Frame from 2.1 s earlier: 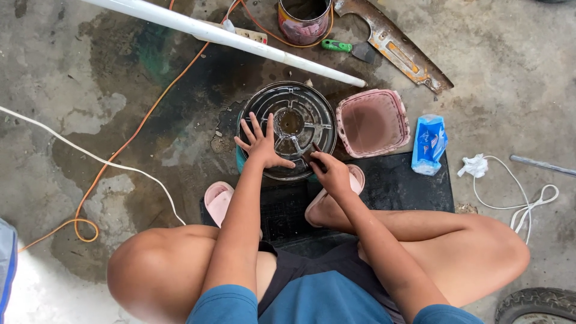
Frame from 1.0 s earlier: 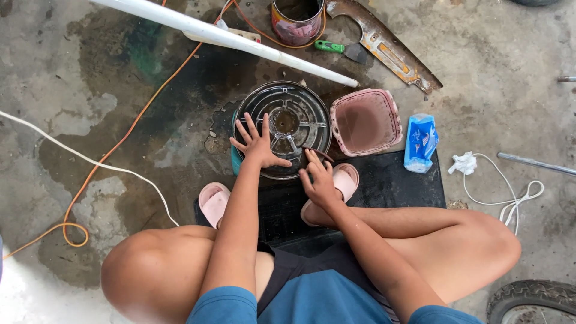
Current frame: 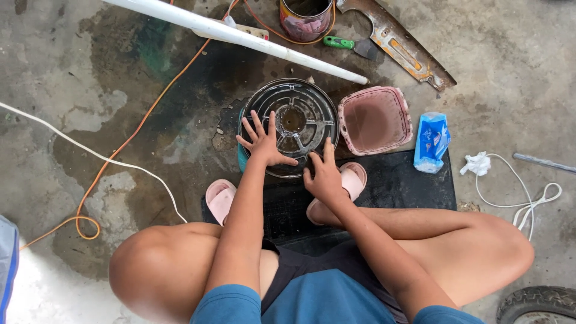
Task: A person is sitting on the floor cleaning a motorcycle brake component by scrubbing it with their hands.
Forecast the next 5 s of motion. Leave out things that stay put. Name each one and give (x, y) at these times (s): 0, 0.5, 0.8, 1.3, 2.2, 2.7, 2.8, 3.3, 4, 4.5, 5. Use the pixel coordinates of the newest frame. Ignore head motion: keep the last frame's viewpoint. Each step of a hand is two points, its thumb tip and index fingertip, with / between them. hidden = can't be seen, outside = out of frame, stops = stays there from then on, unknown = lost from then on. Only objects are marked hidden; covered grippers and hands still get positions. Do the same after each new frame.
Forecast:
small dark scrubbing pad: (311, 163) (306, 164) (303, 167) hidden hidden hidden hidden (331, 127) (333, 131) (334, 115) (334, 112)
left hand: (295, 161)/(270, 112) (296, 161)/(270, 111) (297, 163)/(271, 110) (298, 154)/(271, 112) (288, 138)/(273, 112) stops
right hand: (308, 172)/(311, 156) (306, 168)/(307, 153) (303, 174)/(301, 164) (290, 188)/(301, 152) (298, 149)/(326, 119) (294, 170)/(322, 136) (296, 163)/(323, 133) (330, 143)/(325, 129) (333, 136)/(335, 127) (335, 121)/(335, 112) (335, 117)/(334, 109)

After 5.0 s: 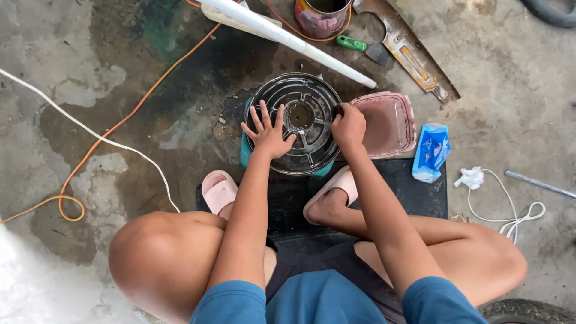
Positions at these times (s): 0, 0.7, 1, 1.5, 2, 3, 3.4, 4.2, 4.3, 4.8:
small dark scrubbing pad: (338, 111) (329, 104) (336, 108) hidden hidden (338, 105) (338, 113) (334, 95) stops
left hand: (292, 135)/(280, 105) (293, 135)/(280, 105) (292, 135)/(281, 105) (292, 135)/(279, 106) (291, 135)/(280, 105) (300, 142)/(277, 105) stops
right hand: (339, 115)/(338, 107) (330, 112)/(330, 103) (335, 112)/(338, 108) (322, 91)/(323, 91) (338, 124)/(345, 117) (336, 109)/(339, 105) (337, 117)/(340, 114) (333, 93)/(333, 91) stops

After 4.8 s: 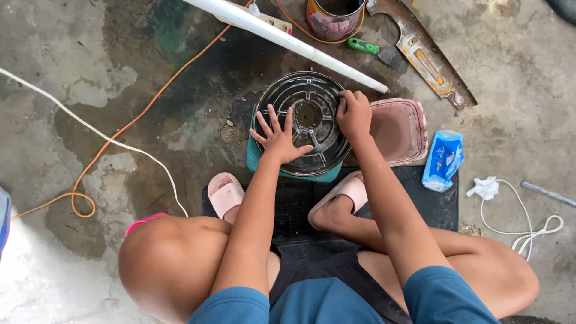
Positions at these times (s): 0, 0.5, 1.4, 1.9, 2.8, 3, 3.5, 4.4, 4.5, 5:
small dark scrubbing pad: (344, 102) (343, 102) (348, 111) (351, 120) (348, 129) (345, 109) (345, 110) (343, 100) (346, 105) (350, 108)
left hand: (310, 147)/(288, 108) (309, 146)/(287, 108) (315, 137)/(289, 106) stops
right hand: (344, 98)/(340, 97) (343, 98)/(340, 97) (347, 105)/(345, 104) (349, 112)/(347, 111) (346, 124)/(346, 121) (343, 101)/(340, 100) (342, 104)/(340, 103) (342, 95)/(341, 88) (344, 100)/(342, 97) (347, 105)/(346, 100)

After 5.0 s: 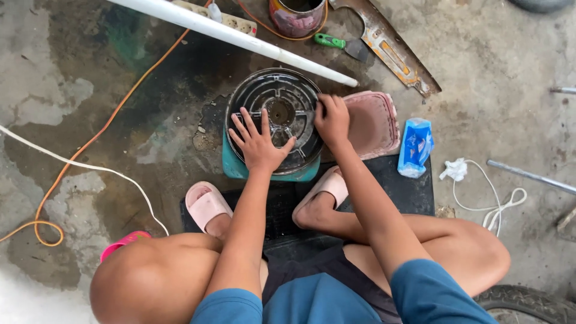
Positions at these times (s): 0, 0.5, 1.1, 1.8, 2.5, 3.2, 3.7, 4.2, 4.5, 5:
small dark scrubbing pad: (322, 107) (322, 106) (323, 118) (320, 101) (324, 117) (318, 97) (318, 95) (316, 92) (319, 99) (316, 93)
right hand: (319, 104)/(318, 99) (318, 103)/(316, 99) (321, 113)/(319, 113) (318, 96)/(317, 94) (322, 111)/(320, 111) (316, 91)/(314, 88) (314, 90)/(313, 87) (311, 87)/(311, 84) (315, 94)/(313, 91) (312, 86)/(311, 85)

